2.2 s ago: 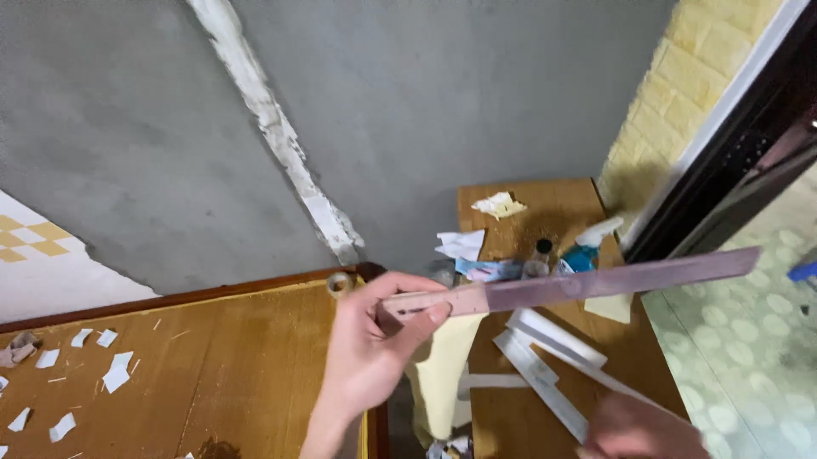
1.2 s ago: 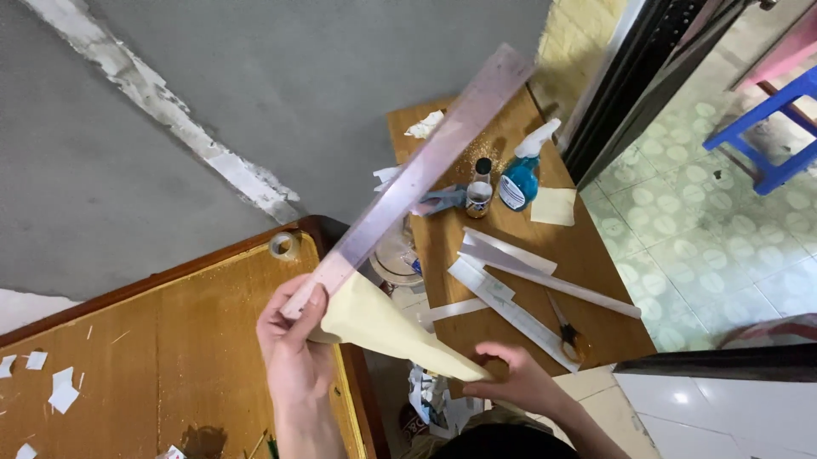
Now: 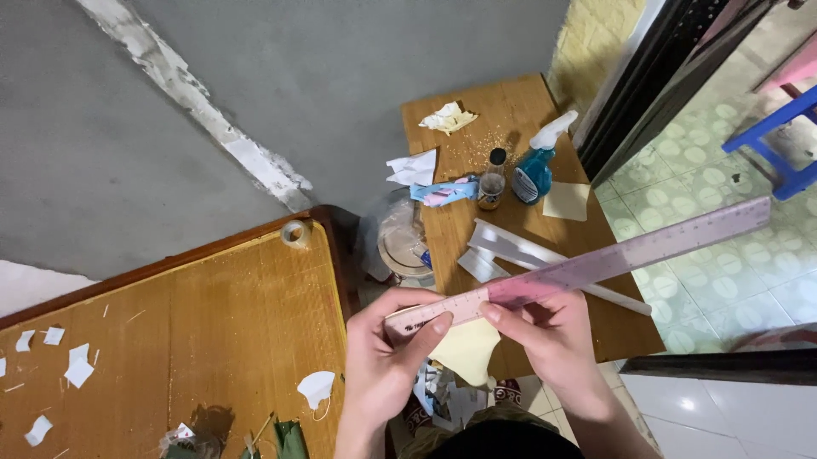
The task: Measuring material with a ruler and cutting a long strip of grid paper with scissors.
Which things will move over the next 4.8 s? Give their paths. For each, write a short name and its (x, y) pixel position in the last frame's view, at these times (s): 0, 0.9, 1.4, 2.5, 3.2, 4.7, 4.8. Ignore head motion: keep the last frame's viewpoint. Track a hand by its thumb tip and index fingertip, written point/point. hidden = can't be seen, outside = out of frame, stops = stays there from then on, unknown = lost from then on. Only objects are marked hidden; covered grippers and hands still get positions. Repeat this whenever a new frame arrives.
pink translucent ruler: (581, 269) (591, 271) (600, 275) (614, 279) (620, 273) stops
pale yellow piece of fabric: (465, 349) (467, 349) (469, 351) (479, 360) (478, 362) stops
right hand: (481, 310)/(479, 291) (492, 306)/(486, 284) (490, 311)/(487, 295) (506, 315)/(506, 295) (523, 302)/(523, 283) (535, 304)/(531, 279) (535, 305)/(533, 279)

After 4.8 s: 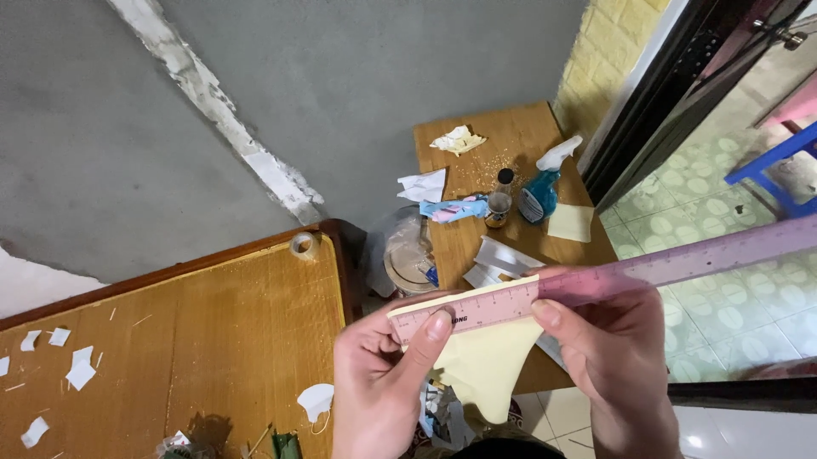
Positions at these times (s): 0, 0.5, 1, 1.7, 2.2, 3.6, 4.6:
pink translucent ruler: (623, 277) (619, 272) (616, 269) (615, 261) (614, 268) (644, 233) (614, 178)
pale yellow piece of fabric: (488, 362) (484, 361) (484, 358) (483, 353) (482, 357) (491, 316) (471, 271)
left hand: (446, 315)/(465, 300) (442, 311)/(458, 293) (442, 308)/(461, 291) (437, 300)/(457, 293) (438, 303)/(457, 293) (476, 273)/(464, 254) (439, 235)/(428, 212)
right hand: (540, 308)/(538, 284) (534, 305)/(533, 280) (534, 299)/(528, 274) (528, 294)/(529, 271) (531, 296)/(534, 277) (535, 264)/(535, 239) (584, 275)/(577, 255)

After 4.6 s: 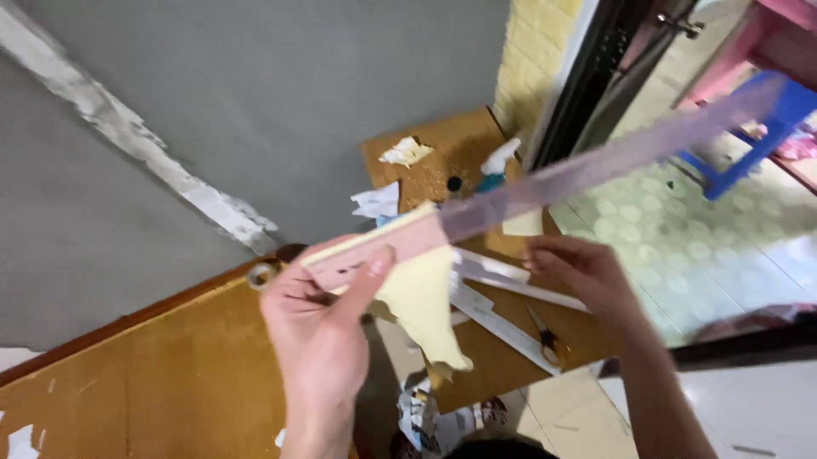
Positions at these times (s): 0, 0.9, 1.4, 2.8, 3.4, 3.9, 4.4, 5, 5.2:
pink translucent ruler: (543, 187) (502, 197) (555, 261) (522, 287) (466, 279) (399, 301) (335, 297) (274, 327) (281, 328)
pale yellow piece of fabric: (421, 296) (389, 302) (393, 289) (365, 300) (338, 304) (275, 334) (212, 344) (134, 382) (131, 375)
scissors with orange and black handles: (545, 335) (553, 334) (618, 343) (457, 212) (419, 232) (354, 256) (302, 251) (296, 244) (282, 233)
left hand: (384, 264)/(370, 242) (371, 254)/(365, 242) (424, 235)/(424, 215) (420, 243)/(425, 228) (369, 255)/(367, 238) (300, 273)/(300, 253) (235, 278)/(238, 259) (166, 299)/(166, 288) (181, 298)/(185, 283)
right hand: (538, 274)/(529, 255) (551, 350)/(567, 351) (621, 360)/(626, 362) (516, 258)/(492, 229) (434, 258)/(506, 242) (336, 284)/(358, 269) (300, 293)/(319, 273) (293, 289)/(290, 268) (288, 286)/(325, 261)

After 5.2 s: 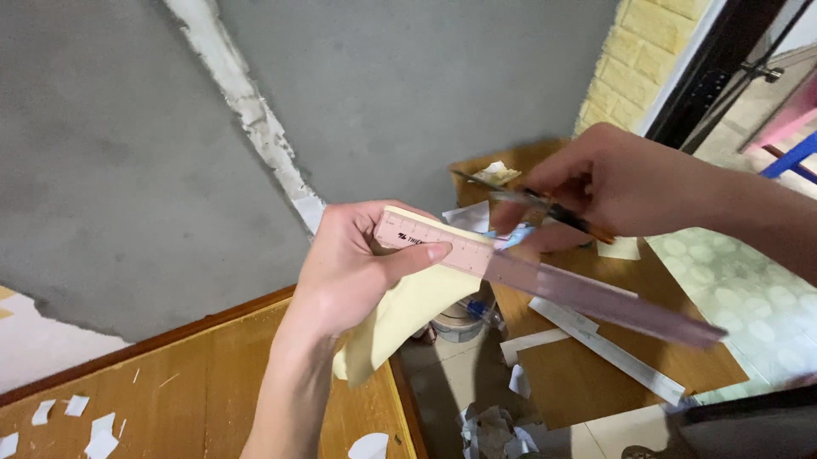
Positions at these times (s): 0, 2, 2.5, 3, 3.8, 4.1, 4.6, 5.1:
pink translucent ruler: (543, 279) (577, 282) (685, 323) (679, 295) outside (748, 189) (768, 153) (780, 185)
pale yellow piece of fabric: (402, 312) (487, 287) (540, 283) (541, 302) (671, 270) (668, 264) (665, 259) (711, 288)
scissors with orange and black handles: (536, 203) hidden (763, 206) (685, 224) (740, 156) (701, 155) (674, 147) (681, 145)
left hand: (449, 251)/(447, 240) (519, 255)/(522, 240) (589, 246)/(593, 235) (595, 248)/(592, 236) (701, 212)/(710, 167) (658, 200)/(641, 165) (631, 204)/(601, 179) (671, 238)/(662, 226)

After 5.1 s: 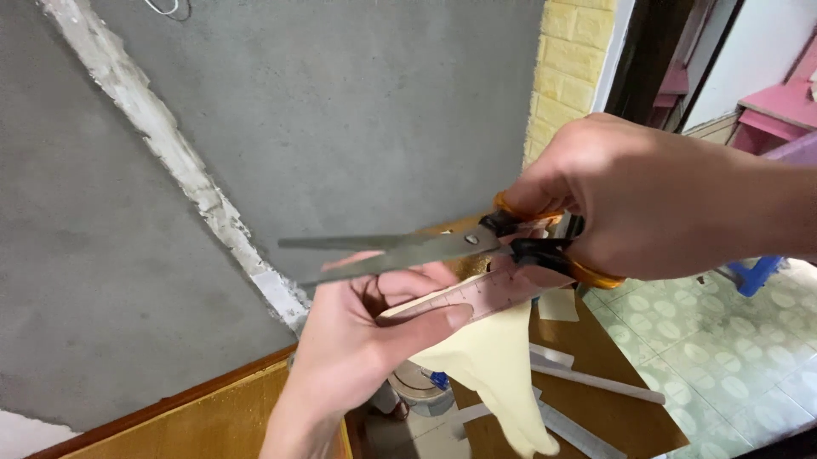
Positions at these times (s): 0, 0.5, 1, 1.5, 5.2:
pink translucent ruler: (536, 270) (541, 262) (532, 257) (566, 245) (538, 312)
pale yellow piece of fabric: (495, 357) (468, 358) (452, 358) (472, 333) (410, 231)
scissors with orange and black handles: (470, 240) (457, 207) (442, 197) (463, 200) (676, 260)
left hand: (465, 315)/(460, 305) (480, 297)/(485, 283) (464, 292)/(477, 266) (483, 272)/(494, 251) (514, 289)/(496, 254)
right hand: (512, 275)/(519, 275) (495, 288)/(492, 280) (481, 283)/(484, 272) (494, 263)/(517, 254) (683, 327)/(645, 279)

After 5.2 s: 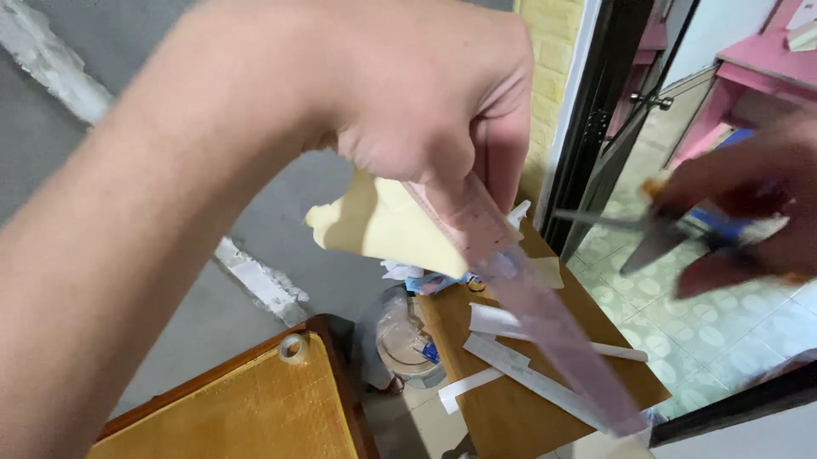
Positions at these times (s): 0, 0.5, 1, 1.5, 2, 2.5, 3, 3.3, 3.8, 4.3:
pink translucent ruler: (530, 300) (603, 330) (559, 385) (556, 360) hidden hidden hidden (562, 366) hidden hidden
pale yellow piece of fabric: (383, 223) (434, 280) (446, 264) (479, 252) (522, 230) (445, 230) (430, 240) (410, 231) (359, 198) (391, 224)
scissors with orange and black handles: (670, 229) (695, 332) (576, 403) (570, 349) (673, 165) (552, 225) (510, 294) (507, 345) (532, 290) (499, 172)
left hand: (503, 281)/(481, 242) (495, 251)/(515, 228) (479, 198)/(506, 173) (507, 165)/(535, 133) (558, 143)/(587, 108) (463, 117)/(474, 87) (444, 105)/(450, 89) (397, 77)/(398, 52) (316, 87)/(314, 52) (401, 162)/(413, 139)
right hand: (678, 298)/(638, 251) (650, 369)/(655, 361) (564, 407)/(566, 405) (568, 357)/(573, 358) (558, 202)/(550, 194) (484, 239)/(487, 231) (466, 335)/(473, 326) (463, 382)/(484, 373) (508, 311)/(508, 308) (455, 201)/(453, 186)

